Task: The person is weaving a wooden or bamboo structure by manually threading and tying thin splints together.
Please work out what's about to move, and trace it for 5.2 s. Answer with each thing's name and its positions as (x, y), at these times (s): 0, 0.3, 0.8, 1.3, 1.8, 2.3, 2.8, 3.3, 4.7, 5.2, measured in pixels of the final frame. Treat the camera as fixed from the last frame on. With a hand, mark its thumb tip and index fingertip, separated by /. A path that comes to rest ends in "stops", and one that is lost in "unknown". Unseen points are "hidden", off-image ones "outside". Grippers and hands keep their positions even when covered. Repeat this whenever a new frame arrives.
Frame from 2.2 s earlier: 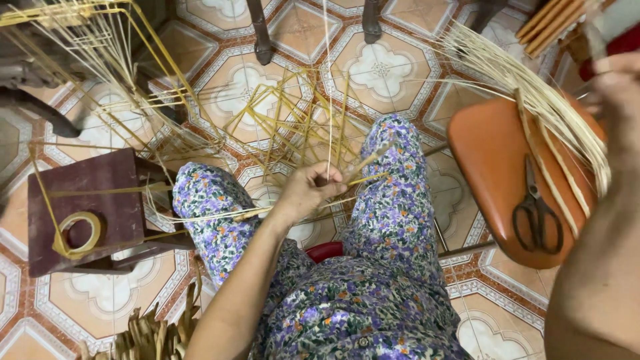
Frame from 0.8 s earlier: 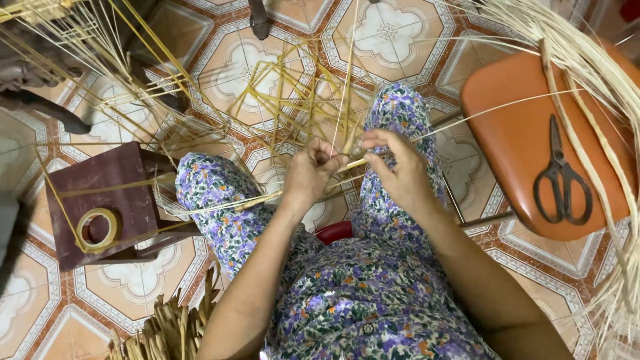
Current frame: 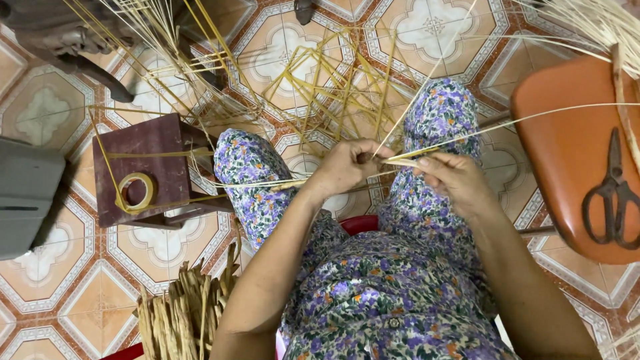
thin white splint: (410, 153) (410, 153) (410, 158) (410, 157) (411, 155) (420, 150) (397, 139) (400, 135) hidden hidden
bundle of white splints: (605, 22) (605, 22) (605, 22) (605, 22) (605, 22) (605, 22) (605, 22) (605, 22) (605, 22) outside
left hand: (383, 167)/(390, 160) (399, 157)/(393, 156) (398, 152)/(385, 156) (400, 152)/(391, 165) (395, 152)/(390, 159) (429, 146)/(420, 133) (391, 125)/(392, 133) (406, 152)/(403, 153) (402, 154)/(400, 157) (407, 147)/(401, 156)
right hand: (422, 162)/(415, 173) (432, 143)/(410, 149) (407, 169)/(407, 136) (405, 162)/(409, 152) (398, 170)/(394, 161) (416, 178)/(410, 184) (436, 172)/(425, 176) (440, 160)/(426, 158) (567, 121)/(559, 116) outside

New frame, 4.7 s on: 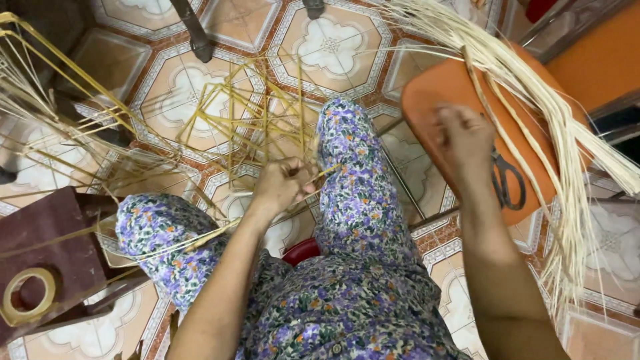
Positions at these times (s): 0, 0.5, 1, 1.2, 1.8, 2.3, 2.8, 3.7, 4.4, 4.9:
bundle of white splints: (535, 95) (537, 89) (513, 72) (507, 70) (513, 79) (505, 71) (501, 77) (425, 67) stops
right hand: (443, 112)/(437, 109) (584, 102)/(577, 103) (536, 98)/(539, 98) (520, 105)/(533, 97) (557, 82)/(555, 82) (542, 98)/(553, 100) (549, 95)/(554, 96) unknown

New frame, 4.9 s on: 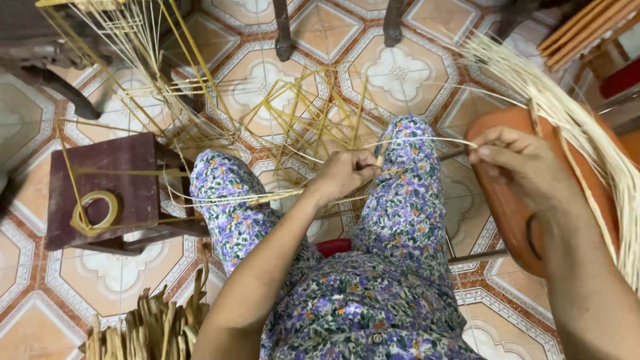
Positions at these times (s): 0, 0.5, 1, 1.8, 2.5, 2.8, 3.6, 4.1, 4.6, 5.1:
thin white splint: (385, 142) (401, 125) (399, 183) (346, 151) (305, 131) (330, 158) (381, 154) (410, 151) (403, 166) (393, 168)
left hand: (379, 172)/(375, 174) (380, 174)/(379, 168) (405, 154)/(414, 158) (363, 168)/(376, 163) (321, 137)/(336, 153) (308, 133)/(326, 147) (368, 180)/(377, 167) (380, 177)/(376, 165) (383, 169)/(382, 166) (386, 172)/(384, 166)
right hand: (487, 149)/(481, 145) (466, 159)/(462, 157) (432, 218)/(429, 213) (398, 173)/(396, 160) (410, 203)/(405, 204) (422, 194)/(419, 190) (516, 163)/(513, 169) (417, 156)/(415, 154) (409, 172)/(406, 167) (406, 157)/(398, 154)

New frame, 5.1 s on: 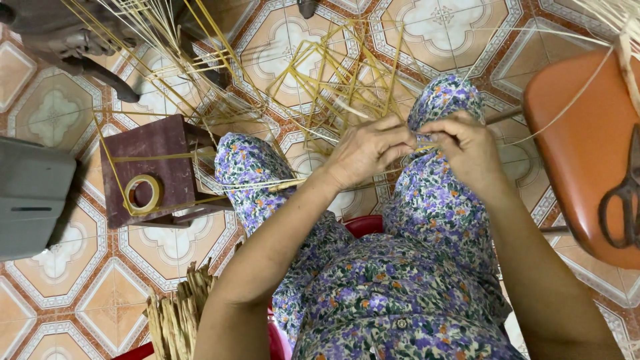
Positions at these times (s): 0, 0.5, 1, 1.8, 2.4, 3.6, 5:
thin white splint: (420, 148) (414, 148) (414, 149) (410, 153) (426, 149) (419, 151) (405, 156)
flat tan fiber strip: outside outside outside outside outside hidden (542, 158)
left hand: (411, 153)/(409, 147) (412, 158)/(408, 147) (416, 151)/(408, 143) (389, 163)/(397, 157) (411, 153)/(407, 148) (412, 147)/(413, 153) (412, 146)/(413, 147)
right hand: (437, 134)/(426, 131) (417, 150)/(416, 146) (421, 150)/(424, 138) (417, 174)/(419, 178) (587, 107)/(576, 105) unknown

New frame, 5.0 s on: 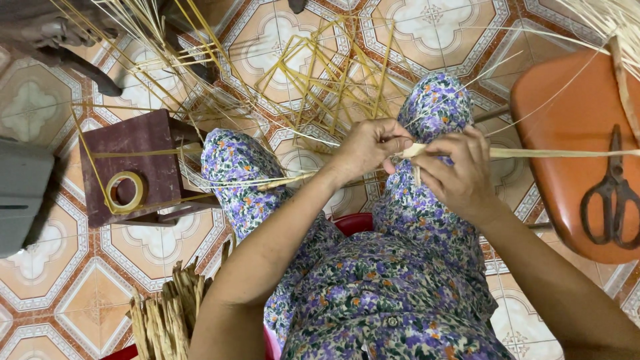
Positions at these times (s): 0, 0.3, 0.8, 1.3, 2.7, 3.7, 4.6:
thin white splint: (402, 152) (402, 153) (403, 154) (412, 154) (404, 152) (427, 141) (428, 148)
flat tan fiber strip: (540, 153) (540, 157) (546, 153) (544, 58) (421, 164) (437, 63) (418, 167)
left hand: (409, 142)/(410, 144) (411, 148)/(411, 150) (412, 142)/(408, 148) (411, 146)/(400, 134) (394, 166)/(394, 158) (414, 142)/(412, 145) (434, 141)/(416, 149)
right hand: (411, 170)/(418, 159) (412, 153)/(415, 149) (432, 153)/(432, 137) (415, 127)/(404, 130) (422, 177)/(419, 175) outside/(611, 95) (423, 178)/(416, 179)

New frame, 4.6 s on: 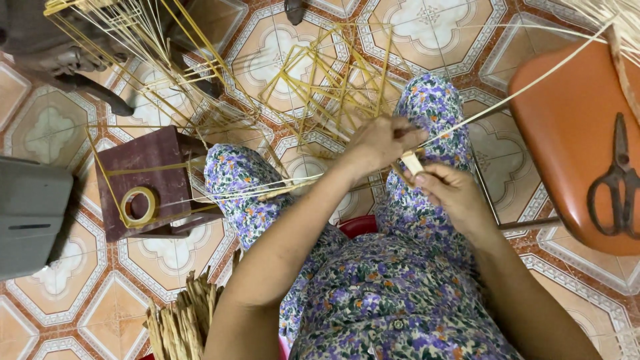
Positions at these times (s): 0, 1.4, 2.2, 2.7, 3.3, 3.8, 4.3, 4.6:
thin white splint: (422, 145) (406, 118) (394, 122) (406, 124) (420, 139) (415, 143) (410, 139) (408, 138)
flat tan fiber strip: (412, 165) (425, 84) (413, 159) (480, 189) (395, 54) (421, 168) (524, 155) (455, 161)
left hand: (427, 138)/(411, 147) (409, 144)/(409, 146) (409, 134)/(415, 150) (421, 141)/(420, 147) (418, 152)/(410, 146) (427, 154)/(413, 155) (412, 152)/(406, 141) (412, 152)/(404, 145)
right hand: (419, 176)/(413, 177) (444, 165)/(432, 161) (411, 172)/(425, 159) (487, 181)/(472, 190) (458, 50)/(431, 58) (415, 176)/(408, 176) (591, 165)/(588, 153) (470, 144)/(459, 149)

